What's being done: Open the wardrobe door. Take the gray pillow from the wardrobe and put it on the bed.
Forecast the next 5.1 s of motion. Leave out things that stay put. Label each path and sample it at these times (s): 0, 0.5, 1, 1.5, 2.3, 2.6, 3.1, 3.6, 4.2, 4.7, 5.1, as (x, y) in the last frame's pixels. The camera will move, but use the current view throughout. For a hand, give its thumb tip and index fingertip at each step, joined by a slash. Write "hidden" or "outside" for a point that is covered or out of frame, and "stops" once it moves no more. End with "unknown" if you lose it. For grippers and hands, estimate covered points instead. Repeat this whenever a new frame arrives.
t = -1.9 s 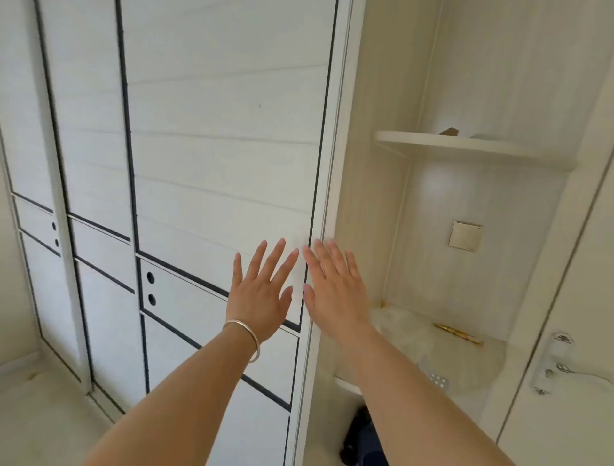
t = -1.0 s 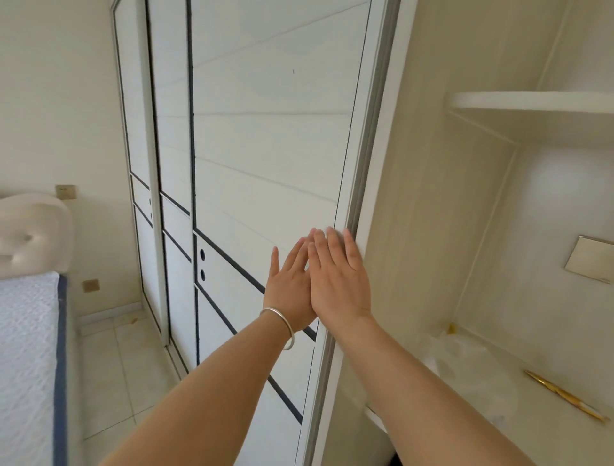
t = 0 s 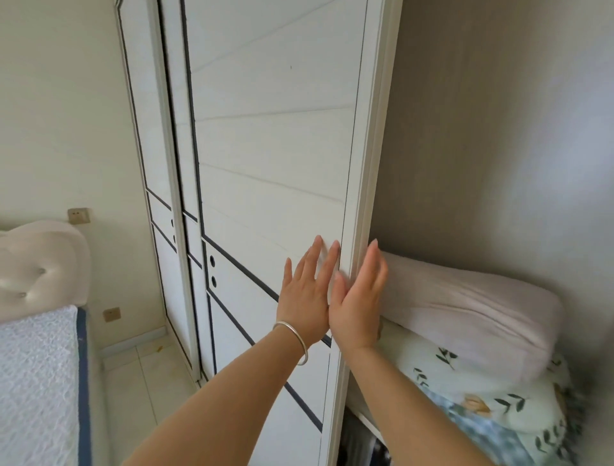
white sliding wardrobe door: (273, 207) (228, 190) (215, 185) (207, 178) (201, 113) stops
gray pillow with quilted patch: (465, 312) (465, 312) (465, 312) (465, 312) (465, 312) (465, 312) (414, 305) (416, 306) (403, 311) (399, 311) (379, 285)
left hand: (343, 287)/(334, 240) (286, 254)/(275, 220) (252, 235)/(245, 208) (241, 229)/(235, 202) (293, 237)/(298, 218) (366, 264)/(372, 251) (393, 252)/(402, 251) (377, 274)/(382, 259) (354, 279)/(332, 267) (335, 270)/(330, 287) (297, 226)/(318, 236)
right hand: (341, 267)/(375, 238) (281, 238)/(301, 224) (251, 225)/(267, 216) (240, 218)/(256, 211) (294, 231)/(299, 223) (371, 261)/(376, 253) (404, 263)/(405, 271) (406, 240)/(407, 240) (398, 220)/(421, 229) (397, 214)/(413, 231) (404, 199)/(410, 223)

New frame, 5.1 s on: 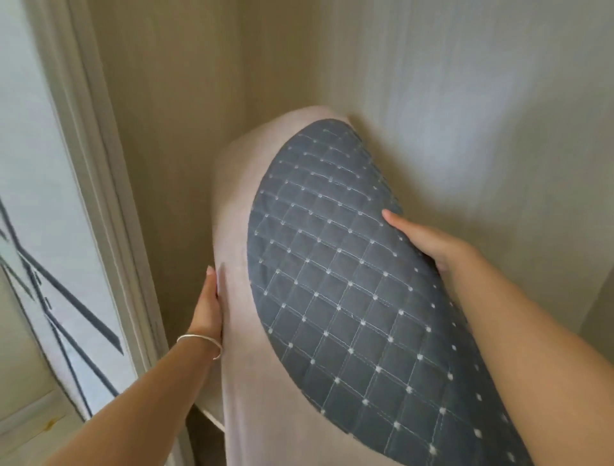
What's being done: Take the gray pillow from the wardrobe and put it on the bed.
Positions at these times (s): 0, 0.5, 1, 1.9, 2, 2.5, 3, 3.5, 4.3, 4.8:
gray pillow with quilted patch: (341, 312) (324, 253) (253, 195) hidden hidden outside outside outside outside outside
left hand: (217, 266)/(252, 276) (216, 210)/(209, 160) outside unknown
right hand: (378, 211)/(380, 238) (450, 195)/(420, 208) (433, 143)/(391, 157) unknown

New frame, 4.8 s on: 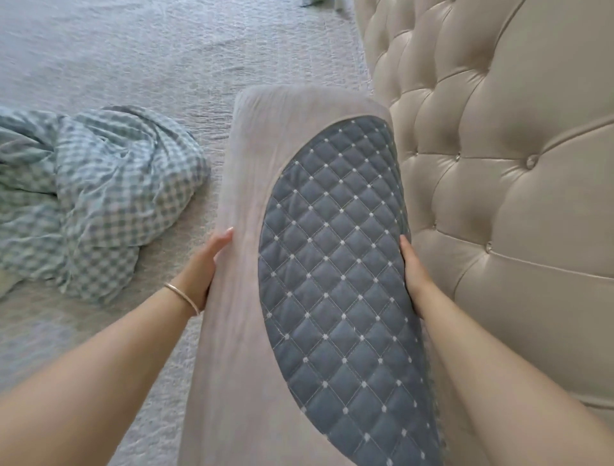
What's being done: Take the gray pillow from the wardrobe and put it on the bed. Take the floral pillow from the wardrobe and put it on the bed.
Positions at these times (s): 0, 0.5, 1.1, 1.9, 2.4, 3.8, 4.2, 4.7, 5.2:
gray pillow with quilted patch: (312, 279) (330, 247) (331, 248) outside stops
left hand: (235, 231)/(252, 246) (278, 235)/(268, 228) (293, 235)/(267, 233) outside unknown
right hand: (397, 230)/(385, 246) (389, 221)/(393, 229) (377, 237)/(402, 243) outside unknown

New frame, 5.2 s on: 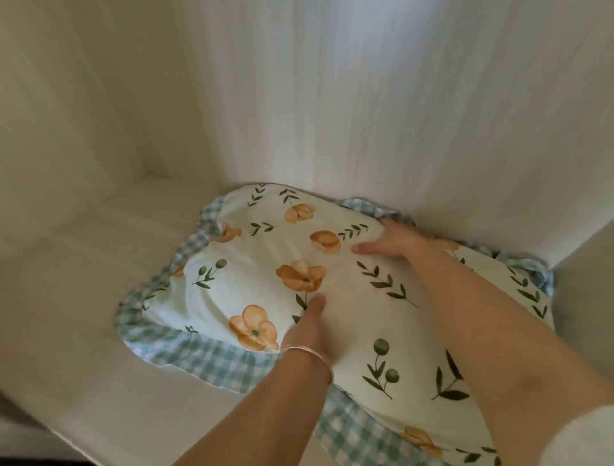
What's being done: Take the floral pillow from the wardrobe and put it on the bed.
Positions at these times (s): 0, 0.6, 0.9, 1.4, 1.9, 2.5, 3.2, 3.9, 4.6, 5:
floral pillow with checked ruffle: (345, 307) (300, 315) (205, 363) hidden hidden hidden hidden hidden outside outside
left hand: (328, 288)/(324, 315) (233, 308)/(231, 308) (109, 359)/(121, 331) unknown
right hand: (344, 251)/(379, 221) (310, 250)/(326, 266) (266, 284)/(280, 281) outside/(154, 429) unknown

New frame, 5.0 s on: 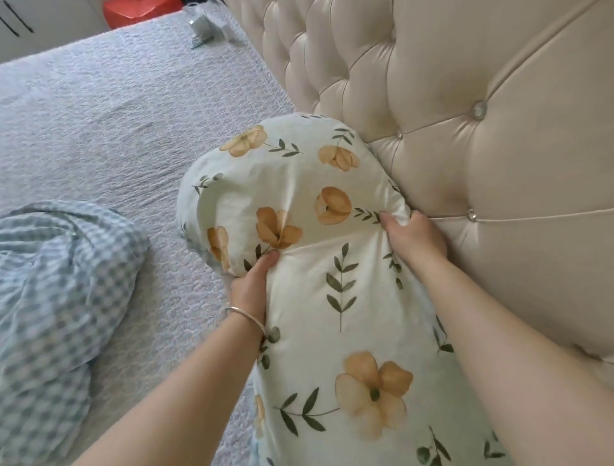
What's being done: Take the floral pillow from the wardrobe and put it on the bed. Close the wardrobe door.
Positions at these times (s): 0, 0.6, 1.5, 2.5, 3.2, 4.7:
floral pillow with checked ruffle: (341, 293) (337, 309) hidden hidden hidden hidden
left hand: (275, 252)/(252, 254) (281, 268)/(225, 271) unknown
right hand: (383, 210)/(404, 218) (382, 254)/(404, 232) unknown

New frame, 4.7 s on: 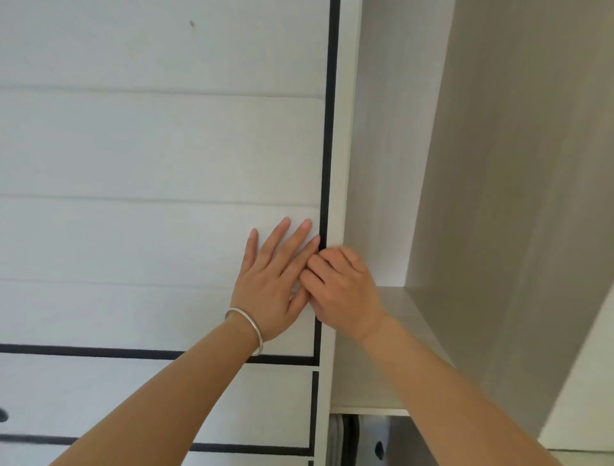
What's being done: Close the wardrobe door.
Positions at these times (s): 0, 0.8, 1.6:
white sliding wardrobe door: (163, 240) (335, 242) (398, 233)
left hand: (308, 275)/(315, 233) (489, 291)/(503, 236) (561, 294)/(578, 239)
right hand: (311, 268)/(311, 271) (493, 288)/(499, 251) (551, 294)/(570, 257)

